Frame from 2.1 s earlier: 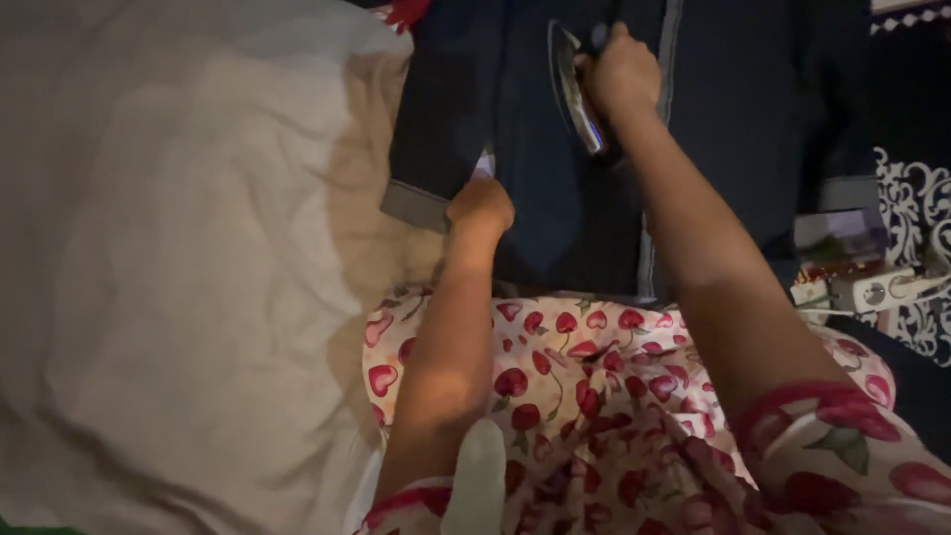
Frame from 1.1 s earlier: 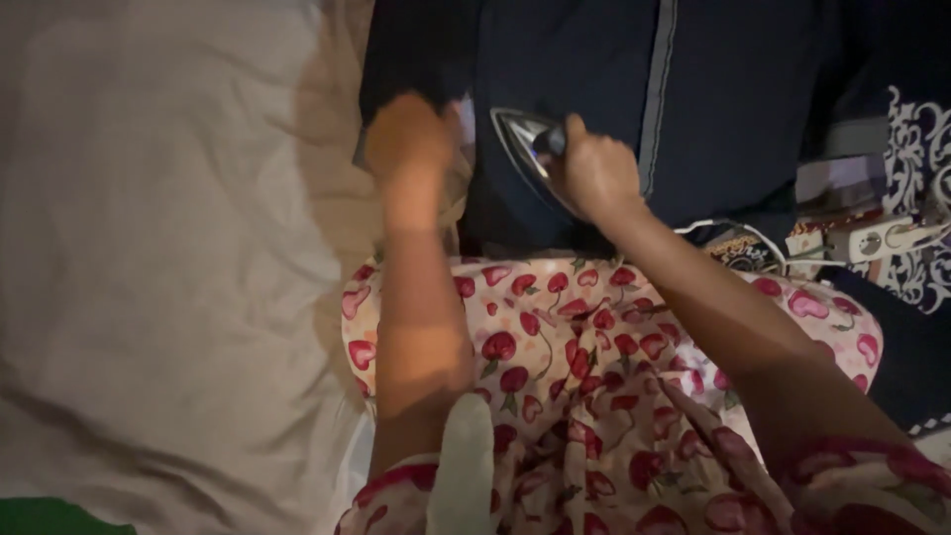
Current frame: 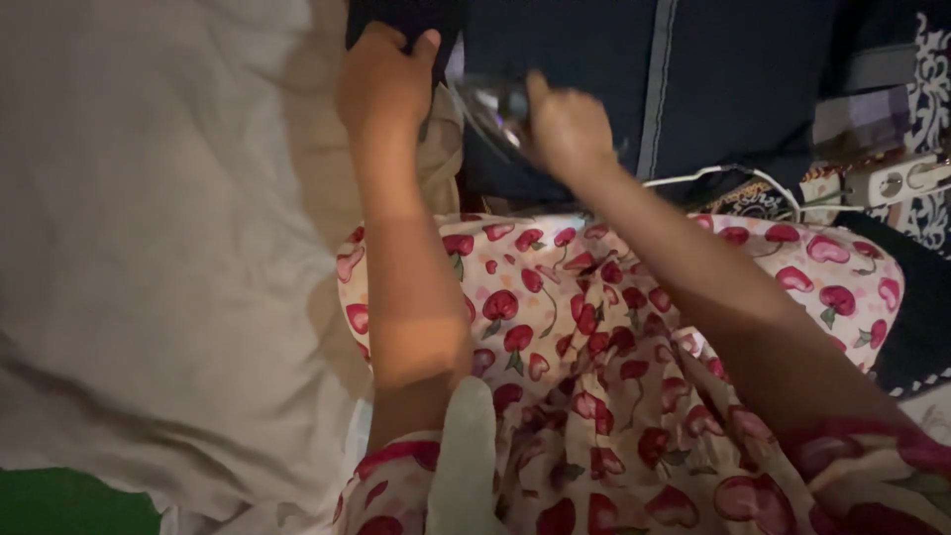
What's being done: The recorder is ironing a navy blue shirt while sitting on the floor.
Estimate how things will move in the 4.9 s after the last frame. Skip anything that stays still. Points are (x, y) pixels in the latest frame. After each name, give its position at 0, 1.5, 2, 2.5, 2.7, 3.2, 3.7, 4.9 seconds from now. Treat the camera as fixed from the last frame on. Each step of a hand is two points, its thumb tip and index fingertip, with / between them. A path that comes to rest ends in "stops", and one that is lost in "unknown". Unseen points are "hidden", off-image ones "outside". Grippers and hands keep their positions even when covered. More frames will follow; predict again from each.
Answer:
electric clothes iron: (508, 119) outside (600, 29) (595, 71) (591, 69) (572, 74) (576, 138) (570, 27)
left hand: (431, 33)/(395, 39) (506, 82)/(485, 59) (496, 74)/(487, 56) (497, 81)/(484, 63) (496, 84)/(483, 65) (494, 78)/(483, 65) (479, 40)/(458, 33) (456, 8)/(441, 9)
right hand: (511, 120)/(538, 75) outside unknown

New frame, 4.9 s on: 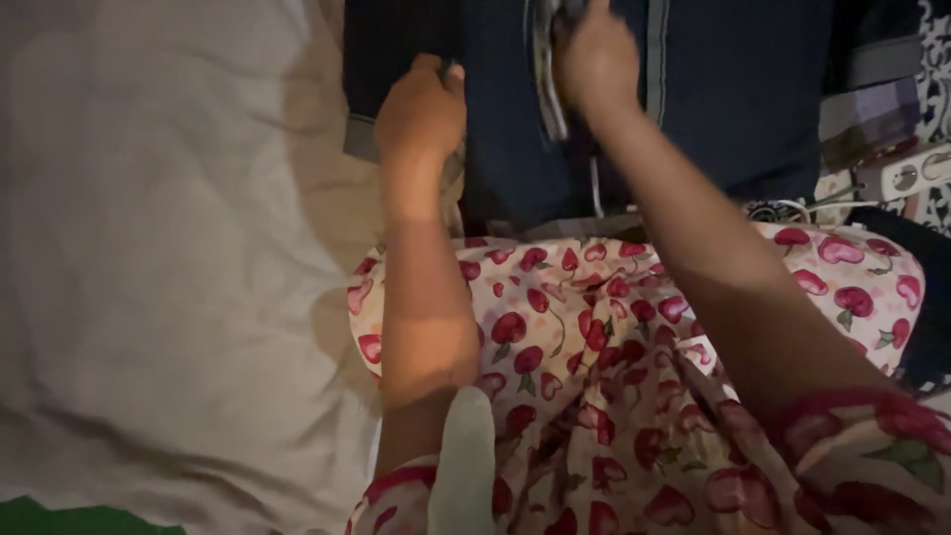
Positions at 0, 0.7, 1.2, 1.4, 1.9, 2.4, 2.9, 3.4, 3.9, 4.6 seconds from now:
electric clothes iron: (565, 62) (544, 14) (530, 45) (530, 38) (573, 183) (679, 95) outside outside (668, 138) (668, 171)
left hand: (452, 66)/(437, 64) (438, 62)/(434, 60) (440, 61)/(436, 57) (436, 61)/(433, 57) (459, 114)/(429, 103) (464, 108)/(424, 89) (457, 106)/(417, 81) (469, 116)/(418, 84) (475, 118)/(419, 75) (479, 121)/(445, 99)
right hand: (562, 25)/(586, 17) outside (526, 24)/outside (525, 9)/outside (590, 175)/(622, 155) (676, 60)/(717, 47) outside outside (667, 115)/(713, 109) (667, 151)/(711, 150)

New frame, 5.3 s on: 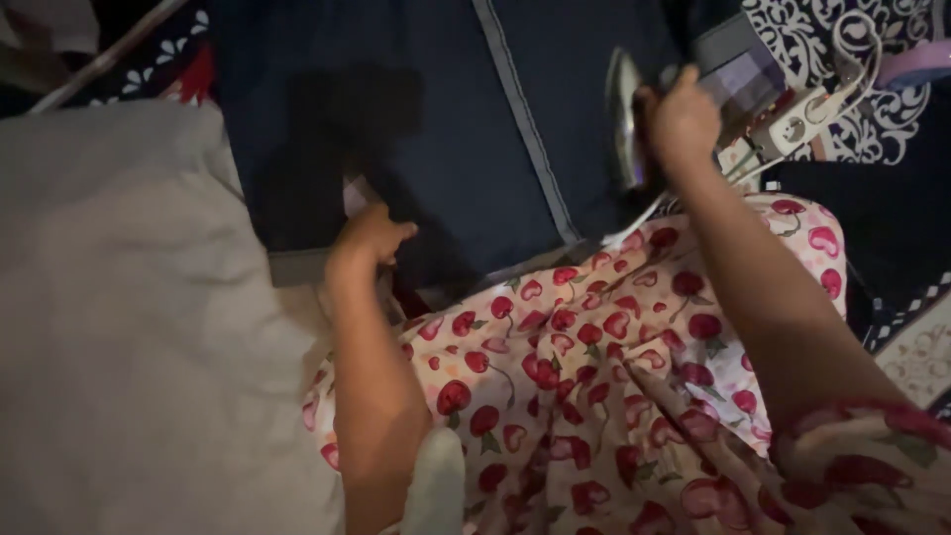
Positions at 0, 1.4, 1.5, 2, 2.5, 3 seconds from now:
electric clothes iron: (640, 122) outside outside (584, 178) (583, 177) (607, 125)
left hand: (411, 228)/(392, 224) (402, 220)/(393, 229) (401, 220)/(391, 230) (414, 235)/(396, 229) (417, 240)/(396, 227) (400, 226)/(382, 202)
right hand: (637, 95)/(683, 84) outside outside (584, 169)/(615, 148) (578, 152)/(613, 129) (608, 101)/(640, 85)

